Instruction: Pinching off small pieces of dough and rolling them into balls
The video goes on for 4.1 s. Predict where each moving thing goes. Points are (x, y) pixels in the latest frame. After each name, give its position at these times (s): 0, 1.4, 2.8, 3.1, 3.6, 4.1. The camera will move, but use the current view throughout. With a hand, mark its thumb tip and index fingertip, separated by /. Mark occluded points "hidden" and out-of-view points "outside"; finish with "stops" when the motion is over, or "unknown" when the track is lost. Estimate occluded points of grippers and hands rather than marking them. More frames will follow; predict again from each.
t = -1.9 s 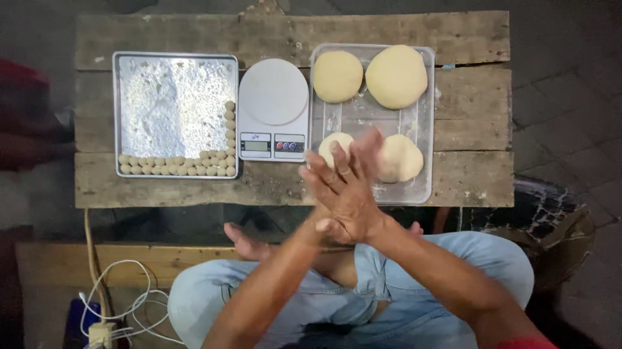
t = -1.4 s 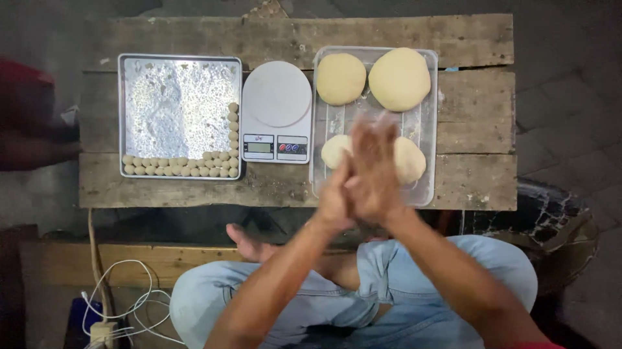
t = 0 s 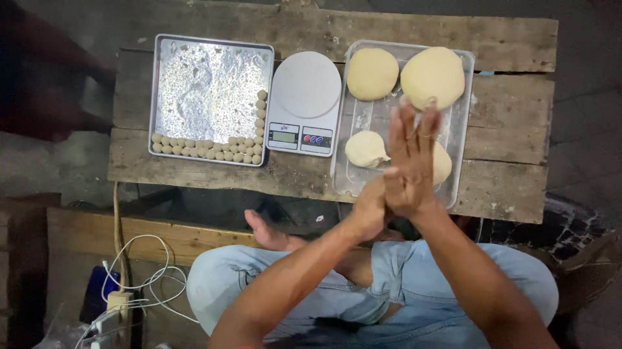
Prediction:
left hand: (391, 193)/(393, 178) (384, 192)/(387, 151) (344, 207)/(338, 149) (377, 165)/(381, 163) (309, 100)/(303, 89) (264, 80)/(266, 79)
right hand: (376, 179)/(386, 122) (352, 187)/(354, 141) (349, 200)/(339, 141) (366, 167)/(370, 111) (384, 180)/(393, 146) (393, 161)/(396, 141)

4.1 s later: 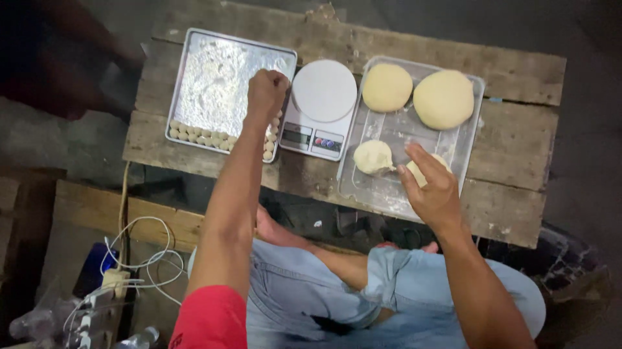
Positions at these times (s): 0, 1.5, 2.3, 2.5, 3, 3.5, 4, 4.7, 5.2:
small dough piece: hidden hidden (394, 168) (391, 172) (396, 164) (391, 175) (394, 149) (340, 119) (335, 97)
left hand: (284, 81)/(286, 81) (368, 174)/(384, 149) (375, 171)/(389, 152) (373, 170)/(388, 153) (375, 169)/(389, 153) (378, 169)/(390, 158) (394, 166)/(389, 136) (347, 119)/(340, 106) (322, 105)/(326, 85)
right hand: (400, 169)/(405, 149) (390, 173)/(392, 162) (388, 169)/(391, 162) (386, 174)/(389, 165) (397, 174)/(395, 158) (384, 178)/(389, 169) (409, 153)/(402, 143) (407, 152)/(406, 144) (400, 153)/(400, 149)

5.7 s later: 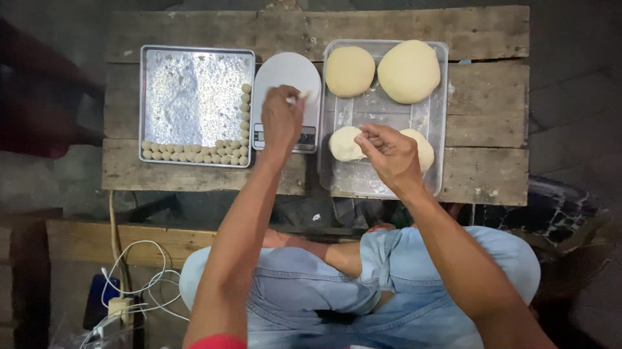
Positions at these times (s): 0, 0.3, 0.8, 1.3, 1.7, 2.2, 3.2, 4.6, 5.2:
small dough piece: (297, 97) (346, 146) (352, 138) stops
left hand: (303, 101)/(300, 96) (345, 151)/(343, 143) (345, 135)/(345, 132) (351, 139)/(350, 130) (352, 141)/(349, 125) (354, 140)/(350, 129) (354, 141)/(349, 129) (353, 142)/(349, 129) (349, 135)/(352, 148)

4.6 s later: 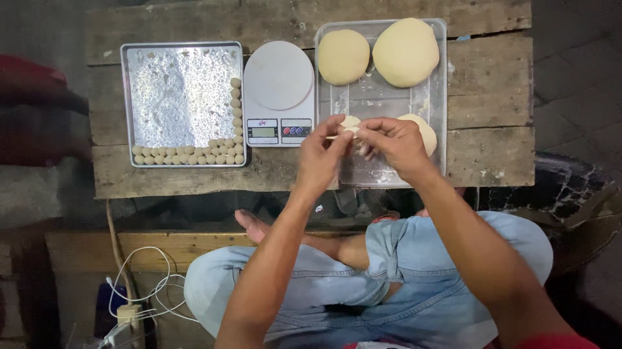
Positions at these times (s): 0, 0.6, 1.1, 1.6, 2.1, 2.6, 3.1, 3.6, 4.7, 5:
left hand: (351, 134)/(346, 120) (347, 126)/(351, 140) (342, 129)/(353, 139) (344, 131)/(339, 117) (331, 162)/(357, 142) (358, 168)/(355, 132) (388, 184)/(384, 192) (379, 191)/(380, 186) (330, 213)/(323, 152) (384, 188)/(380, 160)
right hand: (361, 131)/(359, 126) (355, 136)/(358, 121) (347, 141)/(343, 129) (360, 129)/(362, 124) (343, 193)/(342, 128) (339, 200)/(339, 139) (343, 209)/(337, 156) (353, 178)/(355, 125) (327, 180)/(354, 143) (329, 194)/(339, 143)

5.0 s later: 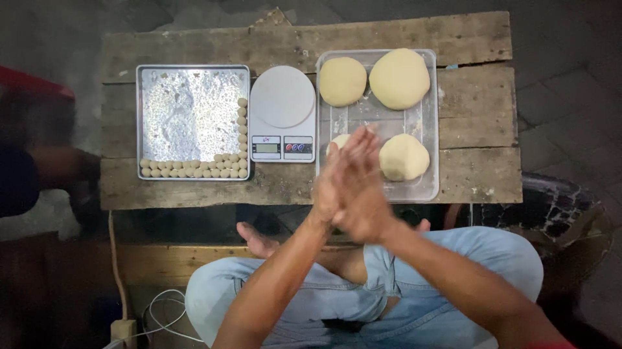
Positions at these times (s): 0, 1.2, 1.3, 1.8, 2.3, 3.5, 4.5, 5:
small dough piece: hidden hidden hidden (275, 105) (241, 90) stops
left hand: (384, 200)/(380, 174) (344, 149)/(364, 137) (349, 170)/(361, 159) (285, 104)/(277, 97) (240, 88)/(238, 82) (336, 175)/(349, 170) (348, 167)/(355, 143) (346, 167)/(352, 142)
right hand: (332, 205)/(341, 158) (337, 208)/(333, 156) (339, 208)/(331, 155) (361, 144)/(377, 110) (361, 142)/(366, 119) (372, 147)/(371, 135) (358, 161)/(361, 151) (360, 167)/(362, 157)

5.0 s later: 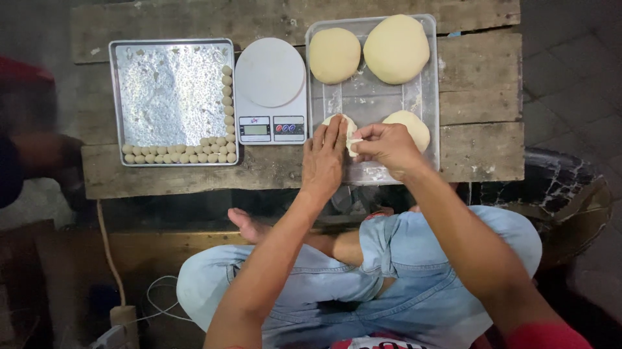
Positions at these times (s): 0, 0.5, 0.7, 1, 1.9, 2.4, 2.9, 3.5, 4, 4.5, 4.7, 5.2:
small dough piece: (355, 142) (363, 132) (366, 132) (355, 139) (327, 120) (275, 89) (267, 75) (265, 71) (332, 131) (338, 120) (341, 126) (347, 129)
left hand: (339, 147)/(345, 120) (334, 146)/(344, 117) (346, 147)/(351, 126) (346, 141)/(352, 129) (323, 116)/(322, 111) (271, 88)/(269, 85) (269, 86)/(259, 71) (279, 84)/(273, 69) (328, 135)/(326, 125) (336, 128)/(332, 116) (334, 125)/(332, 123) (345, 125)/(344, 130)
right hand: (353, 148)/(355, 137) (366, 143)/(364, 123) (362, 138)/(366, 130) (352, 144)/(354, 133) (363, 120)/(359, 97) (360, 118)/(357, 101) (355, 122)/(354, 110) (345, 132)/(346, 118) (340, 132)/(340, 120) (346, 130)/(347, 121) stops

